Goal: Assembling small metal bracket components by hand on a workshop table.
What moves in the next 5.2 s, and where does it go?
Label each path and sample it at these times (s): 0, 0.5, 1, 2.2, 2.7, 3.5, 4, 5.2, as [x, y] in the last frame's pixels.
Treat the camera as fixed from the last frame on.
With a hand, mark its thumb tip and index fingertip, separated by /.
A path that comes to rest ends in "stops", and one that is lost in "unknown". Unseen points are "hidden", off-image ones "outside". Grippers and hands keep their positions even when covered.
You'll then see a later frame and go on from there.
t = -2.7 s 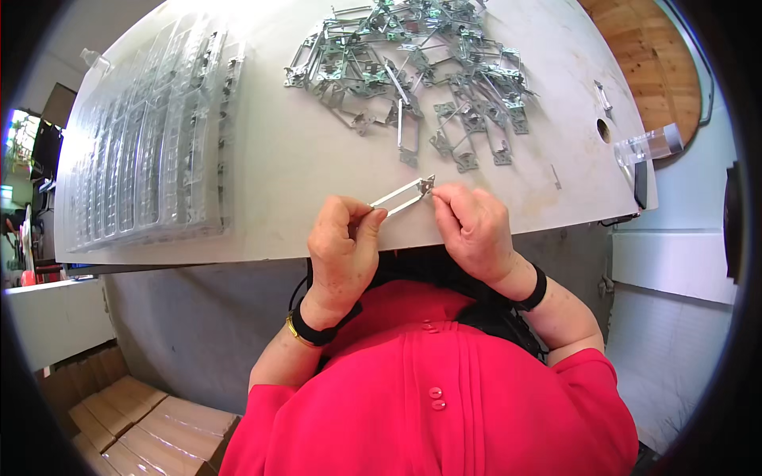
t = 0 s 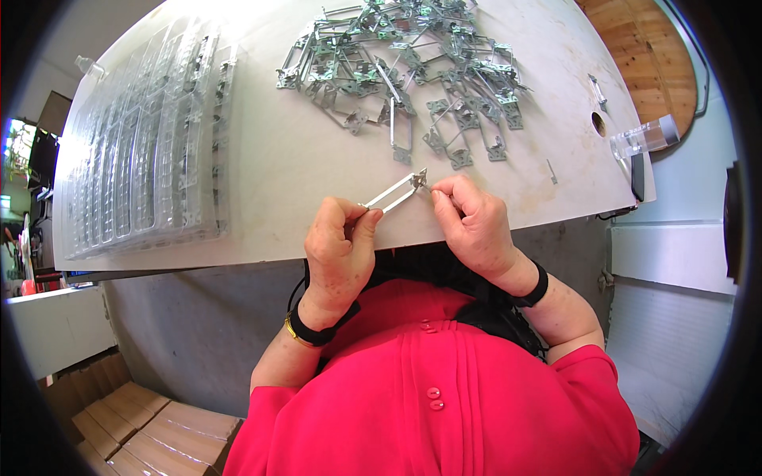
rectangular metal bracket: hidden hidden [392, 192] hidden [392, 192] [391, 193] [391, 197] [392, 216]
thin metal pin: hidden [428, 186] [429, 184] [431, 186] [429, 185] [429, 183] [445, 188] [461, 184]

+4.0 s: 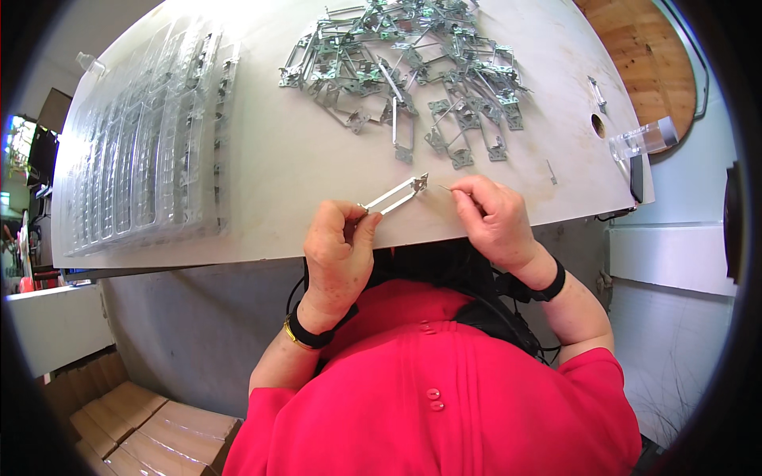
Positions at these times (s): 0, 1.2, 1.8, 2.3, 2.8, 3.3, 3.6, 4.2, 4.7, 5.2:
rectangular metal bracket: [392, 196] [392, 216] [391, 217] [386, 216] [379, 225] [69, 247] [58, 212] [82, 209] [84, 216] [85, 216]
thin metal pin: [445, 188] [462, 183] [461, 186] [474, 181] [477, 170] hidden hidden hidden hidden hidden
left hand: [371, 213]/[358, 216] [355, 232]/[347, 215] [362, 227]/[358, 202] [367, 229]/[358, 203] [342, 239]/[331, 223] [66, 246]/[66, 245] [51, 229]/[52, 233] [73, 221]/[74, 227] [72, 241]/[76, 230] [75, 239]/[77, 232]
right hand: [458, 195]/[460, 194] [475, 189]/[471, 187] [475, 190]/[471, 191] [486, 185]/[482, 185] [490, 173]/[486, 175] [482, 155]/[481, 162] stops

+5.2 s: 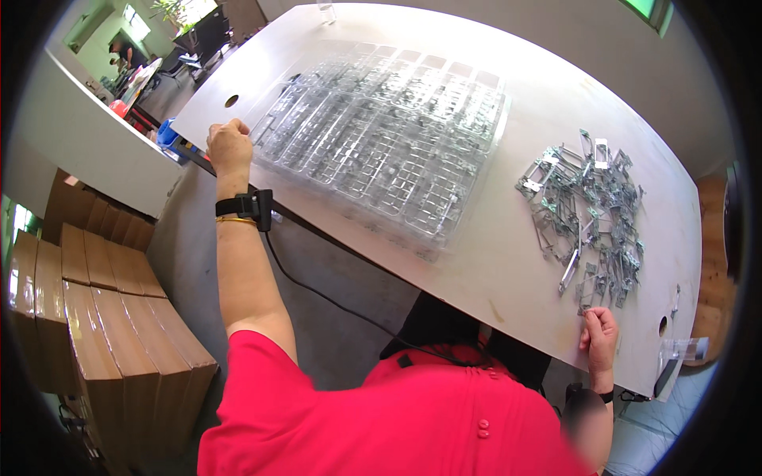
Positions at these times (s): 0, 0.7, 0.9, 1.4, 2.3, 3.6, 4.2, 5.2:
left hand: [238, 135]/[244, 132] [297, 134]/[294, 126] [436, 230]/[441, 233] [524, 278]/[521, 268] [533, 272]/[536, 268] [489, 304]/[487, 303] [489, 305]/[487, 306] [420, 449]/[440, 449]
right hand: [590, 312]/[586, 315] [588, 313]/[584, 314] [589, 310]/[584, 311] [597, 301]/[591, 299] [610, 290]/[606, 289] [579, 337]/[576, 337] [576, 335]/[575, 336] [587, 332]/[584, 333]

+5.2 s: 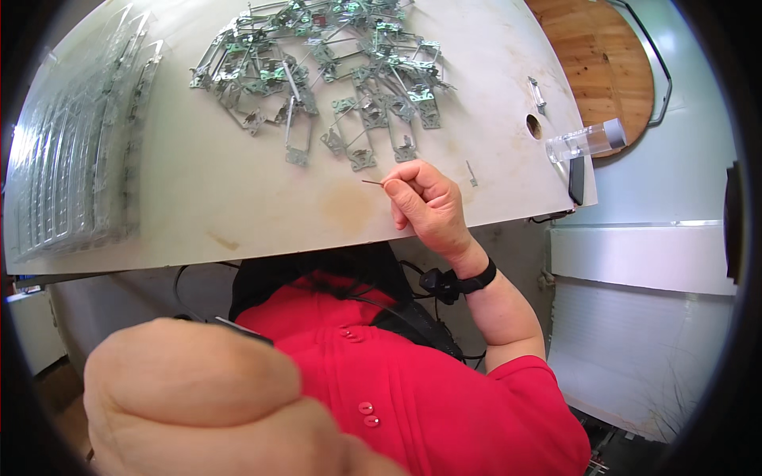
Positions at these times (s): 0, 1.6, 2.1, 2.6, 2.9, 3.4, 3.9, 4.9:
rectangular metal bracket: [354, 134] [354, 134] [354, 134] [354, 134] [354, 134] [354, 134] [357, 157] [355, 160]
left hand: [184, 468]/[172, 471] [193, 246]/[180, 223] [307, 209]/[300, 153] [311, 206]/[298, 151] [296, 201]/[277, 148] [349, 210]/[346, 151] [352, 206]/[350, 162] [348, 197]/[345, 165]
right hand: [401, 186]/[400, 187] [387, 188]/[384, 188] [394, 193]/[392, 192] unknown

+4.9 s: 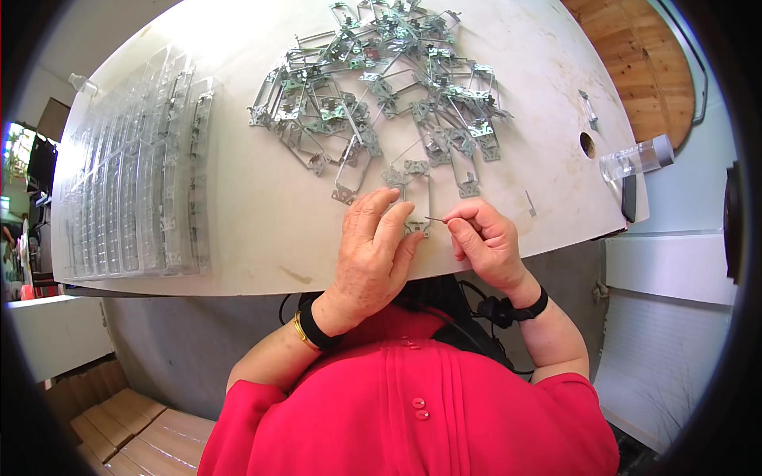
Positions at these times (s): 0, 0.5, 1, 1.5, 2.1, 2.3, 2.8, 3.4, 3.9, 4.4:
thin metal pin: [436, 219] [430, 228] [433, 231] [439, 230] [410, 226] [418, 225] [441, 234] [437, 224] [433, 233] [424, 222]
rectangular metal bracket: [417, 199] [417, 199] [416, 199] [420, 196] [389, 197] [399, 194] [421, 199] [417, 193] [414, 201] [417, 189]
left hand: [412, 232]/[408, 204] [419, 239]/[419, 224] [406, 238]/[411, 231] [407, 233]/[411, 229] [396, 237]/[403, 232] [386, 232]/[391, 226] [405, 239]/[412, 234] [406, 228]/[409, 227] [400, 240]/[408, 232] [406, 228]/[414, 218]
right hand: [453, 222]/[448, 220] [438, 234]/[435, 228] [440, 232]/[444, 216] [432, 351]/[482, 370] [612, 459]/[622, 455] [618, 465]/[629, 461] [589, 475]/[588, 441] unknown

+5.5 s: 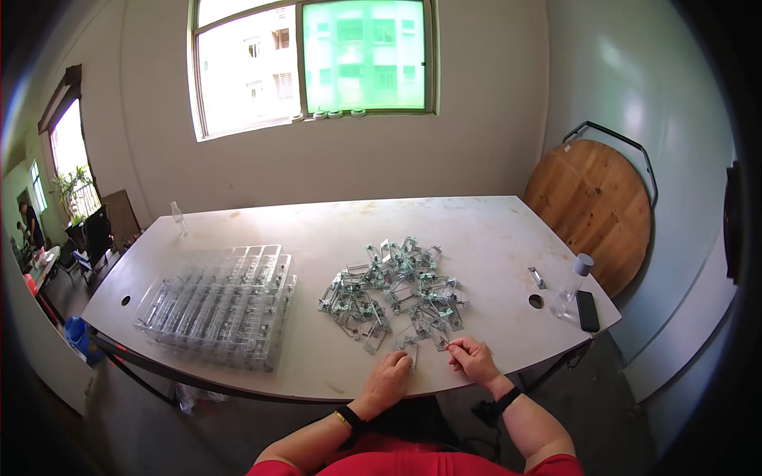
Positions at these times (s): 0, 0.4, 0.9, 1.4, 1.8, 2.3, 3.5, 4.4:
thin metal pin: [444, 346] [453, 344] [450, 350] [447, 357] [445, 362] [454, 362] [458, 364] [466, 360]
rectangular metal bracket: [410, 353] [412, 352] [409, 351] [419, 329] stops
left hand: [406, 369]/[409, 361] [404, 371]/[410, 354] [375, 379]/[371, 351] [384, 381]/[376, 352] [378, 380]/[369, 348] [410, 321]/[401, 291] [420, 284]/[412, 273] [349, 329]/[336, 317]
right hand: [452, 346]/[446, 348] [459, 346]/[453, 347] [419, 381]/[414, 375] [424, 368]/[421, 361] [456, 366]/[453, 360] [463, 365]/[459, 363] [466, 367]/[462, 363] [473, 361]/[468, 362]

